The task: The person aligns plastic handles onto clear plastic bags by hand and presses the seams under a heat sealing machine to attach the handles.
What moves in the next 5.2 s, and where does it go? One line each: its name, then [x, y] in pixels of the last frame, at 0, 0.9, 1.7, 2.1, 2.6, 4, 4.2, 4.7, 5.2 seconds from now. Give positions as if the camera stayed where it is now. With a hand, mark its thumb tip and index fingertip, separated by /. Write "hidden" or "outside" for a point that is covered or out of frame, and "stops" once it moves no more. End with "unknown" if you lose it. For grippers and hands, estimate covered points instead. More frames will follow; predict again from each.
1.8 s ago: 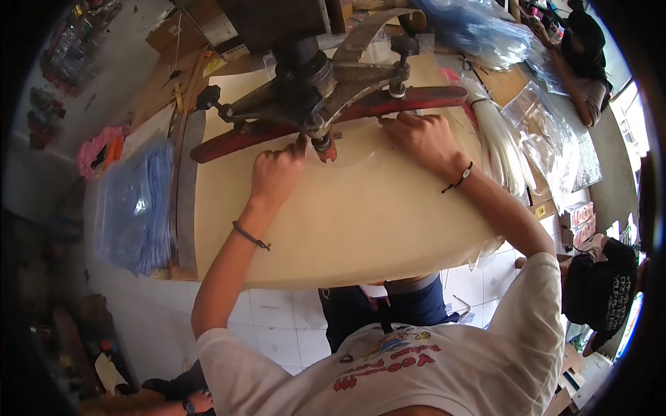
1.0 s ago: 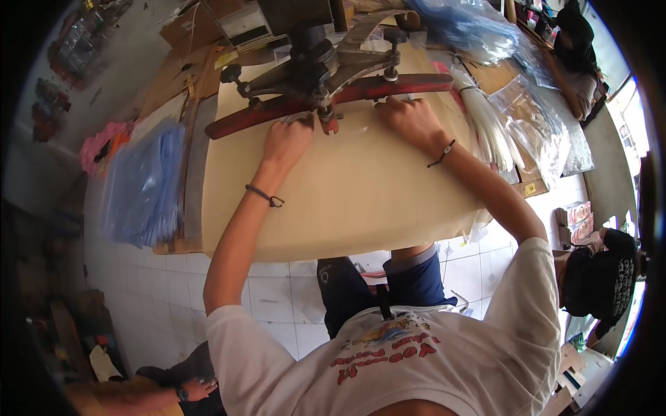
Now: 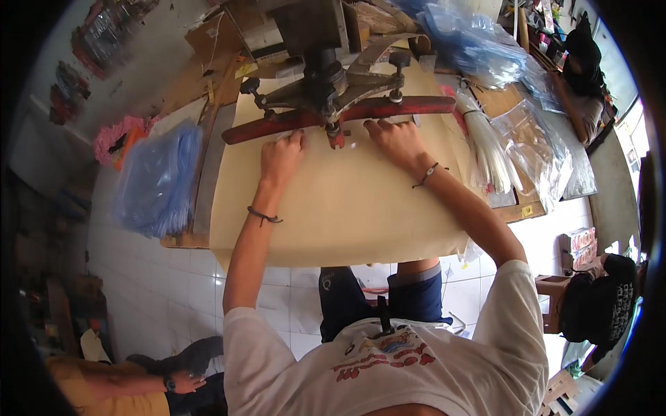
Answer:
clear plastic bag with handles: [343, 189] [343, 189] [332, 208] [342, 238] [361, 234] [379, 228] [375, 225] [384, 221] [382, 223]
left hand: [300, 135]/[297, 135] [294, 144]/[291, 142] [332, 205]/[322, 192] [366, 249]/[352, 220] [320, 195]/[302, 178] [328, 184]/[330, 174] [319, 177]/[329, 177] [316, 178]/[327, 180] [331, 184]/[329, 181]
right hand: [379, 134]/[370, 121] [371, 134]/[363, 125] [363, 144]/[357, 139] [365, 149]/[366, 158] [371, 191]/[360, 176] [416, 184]/[404, 142] [413, 185]/[404, 155] [417, 170]/[411, 156] [415, 179]/[408, 158]

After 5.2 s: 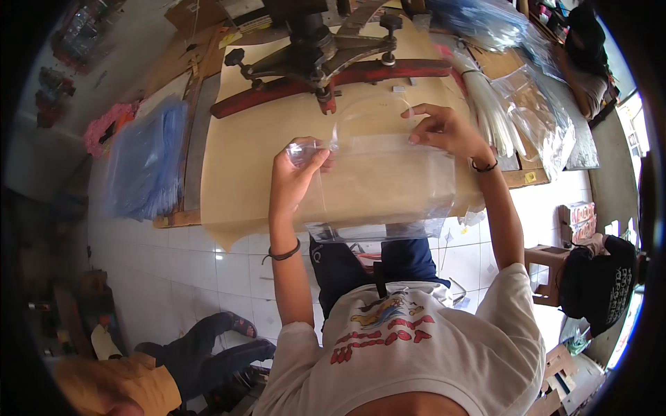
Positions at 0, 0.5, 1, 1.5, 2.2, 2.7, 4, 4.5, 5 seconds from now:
clear plastic bag with handles: [380, 187] [378, 186] [379, 188] [379, 187] [379, 185] [378, 186] [385, 187] [396, 185] [381, 193]
left hand: [323, 148]/[321, 145] [315, 144]/[321, 146] [309, 144]/[316, 146] [299, 141]/[302, 162] [311, 145]/[307, 164] [312, 146]/[312, 146] [329, 161]/[310, 149] [333, 172]/[325, 153] [327, 163]/[321, 146]
right hand: [414, 140]/[405, 118] [414, 141]/[405, 118] [420, 148]/[413, 115] [425, 133]/[423, 115] [431, 130]/[423, 121] [424, 153]/[423, 130] [444, 136]/[453, 140] [448, 130]/[456, 134] [420, 129]/[413, 120]

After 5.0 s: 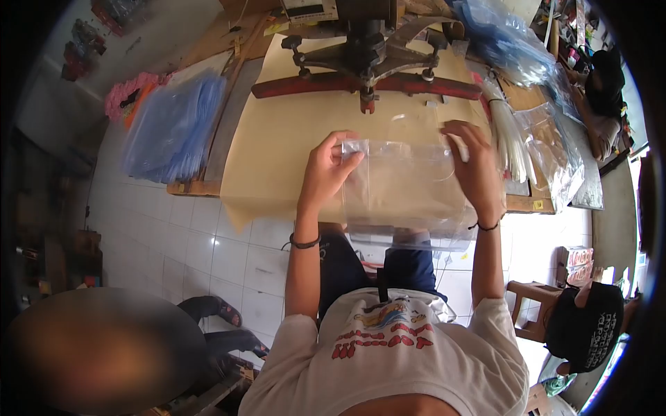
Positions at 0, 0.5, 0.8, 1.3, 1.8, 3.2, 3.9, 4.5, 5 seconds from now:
left hand: [360, 156]/[357, 140] [348, 146]/[360, 136] [352, 147]/[360, 140] [355, 152]/[356, 145] [358, 153]/[354, 144] [376, 162]/[375, 153] [357, 146]/[354, 143] [357, 147]/[353, 150] [353, 145]/[356, 145]
right hand: [450, 140]/[445, 131] [365, 165]/[364, 142] [368, 158]/[371, 146] [367, 148]/[368, 145] [368, 149]/[367, 143] [368, 152]/[375, 143] [373, 168]/[379, 139] [402, 153]/[397, 141] [416, 147]/[417, 140]

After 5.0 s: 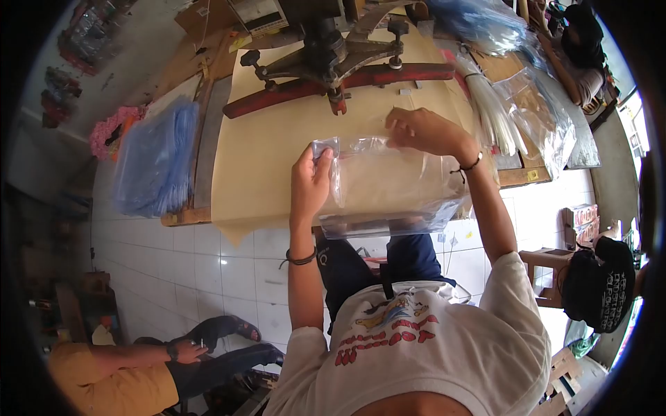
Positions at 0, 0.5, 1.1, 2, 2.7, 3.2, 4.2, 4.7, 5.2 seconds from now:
clear plastic bag with handles: [387, 185] [382, 181] [384, 179] [399, 187] hidden [541, 112] [535, 113] stops
left hand: [329, 150]/[333, 149] [313, 145]/[324, 142] [316, 145]/[324, 145] [327, 153]/[330, 142] [325, 152]/[326, 137] [326, 152]/[326, 138] [180, 146]/[165, 139] [154, 161]/[154, 166] [127, 160]/[128, 160]
right hand: [394, 140]/[395, 133] [443, 118]/[443, 107] [443, 138]/[445, 128] [459, 170]/[466, 164] unknown

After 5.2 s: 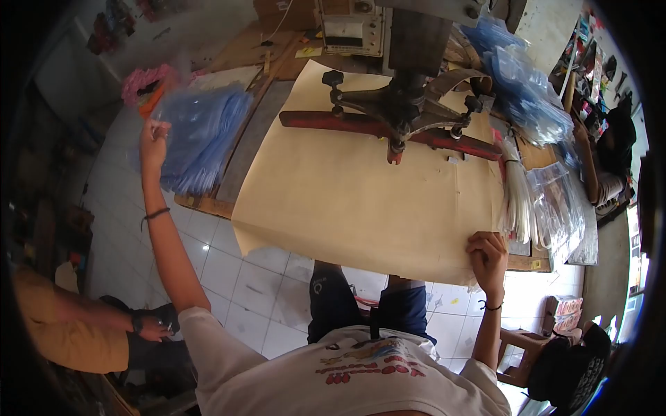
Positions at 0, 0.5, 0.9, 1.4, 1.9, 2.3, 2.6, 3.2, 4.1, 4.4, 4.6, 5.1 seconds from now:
clear plastic bag: [182, 120] [322, 185] [331, 207] [348, 223] [329, 181] [322, 176] [322, 175] [322, 171] stops
left hand: [164, 123]/[165, 124] [256, 249]/[278, 248] [286, 277]/[310, 279] [313, 297]/[337, 296] [297, 227]/[306, 214] [290, 223]/[297, 209] [296, 220]/[297, 211] [312, 208]/[311, 203] [288, 211]/[279, 209] [284, 215]/[283, 205] [282, 221]/[282, 209] [284, 224]/[272, 218]
right hand: [476, 251]/[474, 250] [455, 252]/[469, 222] [401, 281]/[396, 249] [427, 288]/[421, 277] [395, 217]/[390, 207] [391, 201]/[388, 198] [390, 202]/[384, 195] [354, 205]/[354, 199] [351, 197]/[350, 188] [309, 224]/[298, 214] [308, 228]/[295, 212] [309, 236]/[294, 210]

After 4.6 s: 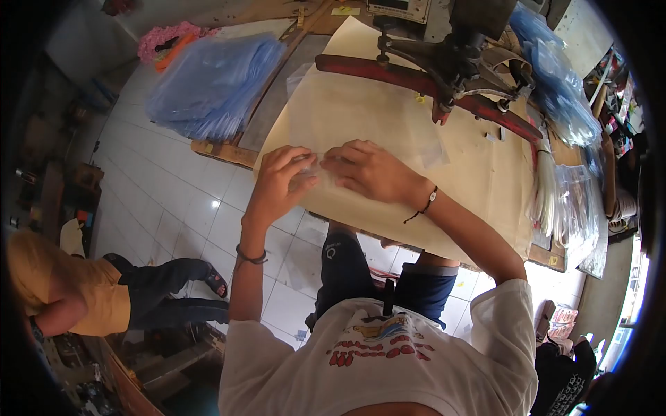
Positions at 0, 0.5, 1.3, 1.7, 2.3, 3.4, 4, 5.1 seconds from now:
clear plastic bag: [362, 120] [360, 121] [362, 123] [362, 120] [361, 119] [364, 139] [365, 136] [369, 129]
left hand: [311, 172]/[312, 159] [312, 176]/[300, 168] [313, 173]/[310, 175] [312, 168]/[308, 170] [314, 171]/[310, 157] [335, 196]/[334, 183] [419, 164]/[433, 147] [412, 167]/[435, 140]
right hand: [340, 182]/[328, 164] [341, 191]/[326, 161] [340, 190]/[327, 160] [340, 190]/[326, 161] [341, 188]/[326, 160] [439, 168]/[448, 144] [446, 157]/[442, 152] [447, 174]/[439, 155]

